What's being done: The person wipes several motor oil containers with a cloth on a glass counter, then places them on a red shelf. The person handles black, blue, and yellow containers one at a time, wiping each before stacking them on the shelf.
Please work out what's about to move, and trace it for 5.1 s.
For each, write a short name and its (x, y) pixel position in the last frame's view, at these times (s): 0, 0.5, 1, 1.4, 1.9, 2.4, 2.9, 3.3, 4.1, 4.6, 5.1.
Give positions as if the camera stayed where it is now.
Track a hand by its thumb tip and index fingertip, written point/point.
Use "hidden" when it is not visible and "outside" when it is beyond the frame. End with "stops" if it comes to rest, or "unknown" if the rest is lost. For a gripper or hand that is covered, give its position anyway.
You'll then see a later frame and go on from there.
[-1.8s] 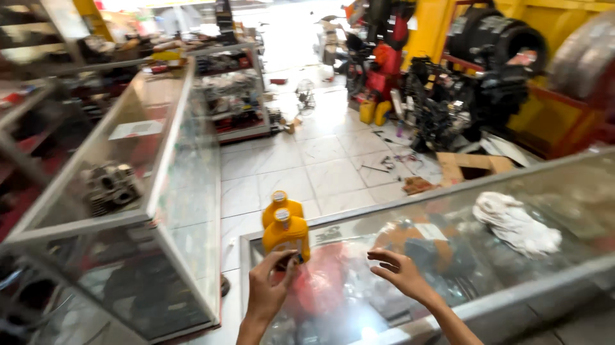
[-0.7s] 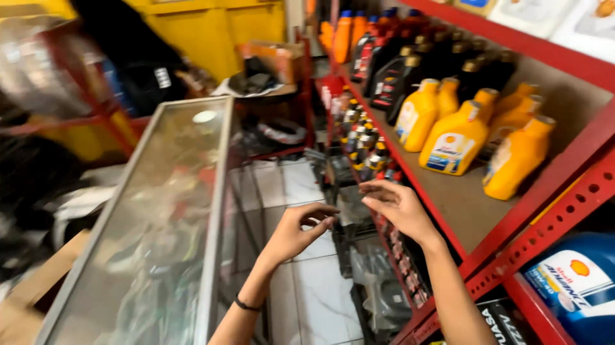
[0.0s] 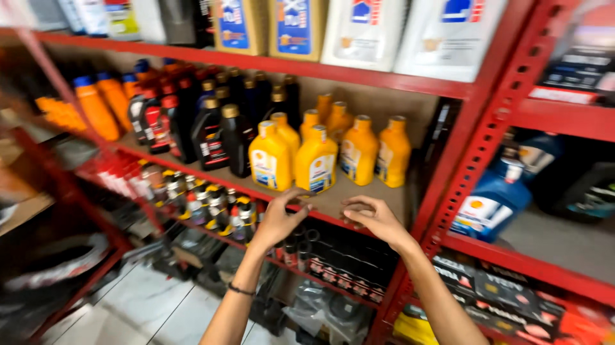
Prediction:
yellow motor oil bottle: (316, 163) (313, 155) (324, 160) (344, 182) (536, 313) outside hidden hidden hidden hidden hidden
left hand: (309, 207)/(309, 194) (313, 167)/(295, 143) (318, 174)/(304, 152) (328, 193)/(327, 166) (498, 311)/(529, 270) outside unknown
right hand: (347, 212)/(343, 204) (346, 213)/(344, 204) (338, 196)/(359, 165) (339, 196)/(362, 169) (539, 337)/(602, 287) unknown

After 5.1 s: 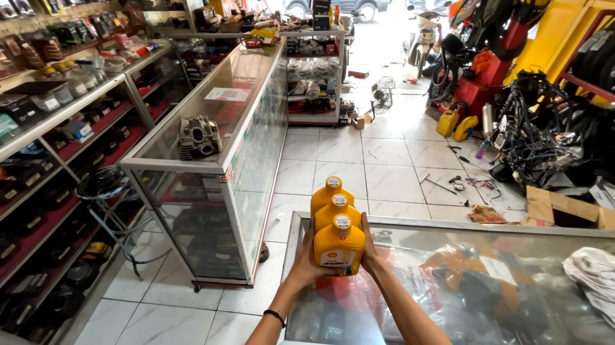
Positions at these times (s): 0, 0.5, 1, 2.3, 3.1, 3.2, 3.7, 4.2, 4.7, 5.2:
yellow motor oil bottle: (339, 247) (342, 248) (348, 211) stops
left hand: (341, 274)/(311, 216) (345, 274)/(314, 216) (366, 286)/(371, 273) outside unknown
right hand: (364, 215)/(341, 216) (365, 217)/(344, 217) (408, 253)/(403, 242) outside unknown

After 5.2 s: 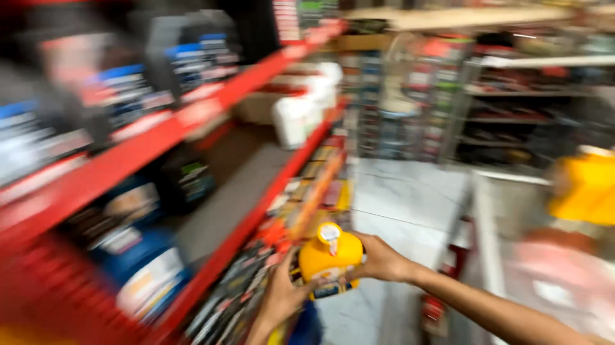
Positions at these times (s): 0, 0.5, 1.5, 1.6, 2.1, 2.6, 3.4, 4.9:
yellow motor oil bottle: (330, 261) (470, 218) (519, 191) (520, 191) (539, 177) (536, 175) (524, 140) (524, 140)
left hand: (327, 282)/(310, 249) (457, 236)/(458, 213) (504, 219)/(518, 201) (511, 218)/(525, 199) (529, 218)/(559, 204) (527, 229)/(563, 219) (480, 273)/(491, 288) unknown
right hand: (344, 281)/(334, 246) (473, 237)/(489, 213) (520, 233)/(560, 231) (515, 239)/(545, 239) (535, 242)/(563, 245) (531, 246)/(561, 255) (530, 322)/(549, 341) outside

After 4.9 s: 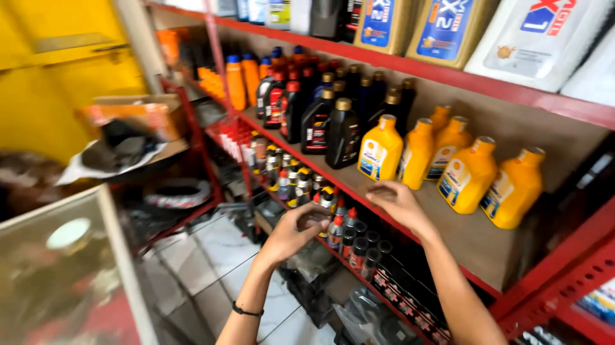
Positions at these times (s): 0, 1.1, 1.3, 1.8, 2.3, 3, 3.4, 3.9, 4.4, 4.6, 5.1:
yellow motor oil bottle: (381, 150) (359, 130) (359, 125) (451, 220) outside hidden hidden hidden hidden hidden hidden
left hand: (326, 223)/(328, 214) (346, 160)/(352, 151) (357, 159)/(358, 135) (443, 271)/(468, 241) unknown
right hand: (368, 196)/(367, 188) (367, 148)/(388, 128) (372, 152)/(393, 135) (451, 268)/(496, 262) unknown

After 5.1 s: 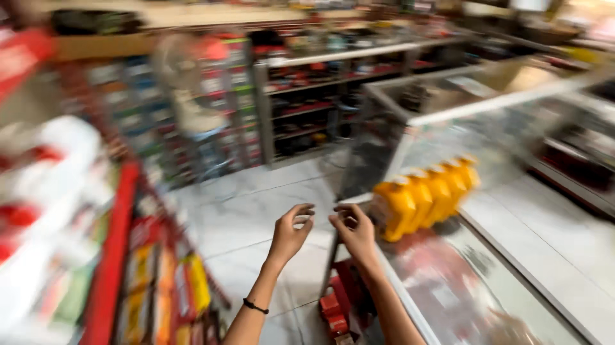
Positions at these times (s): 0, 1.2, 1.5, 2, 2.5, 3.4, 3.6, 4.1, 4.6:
yellow motor oil bottle: hidden hidden hidden hidden hidden (424, 293) (458, 235) (523, 182) (565, 181)

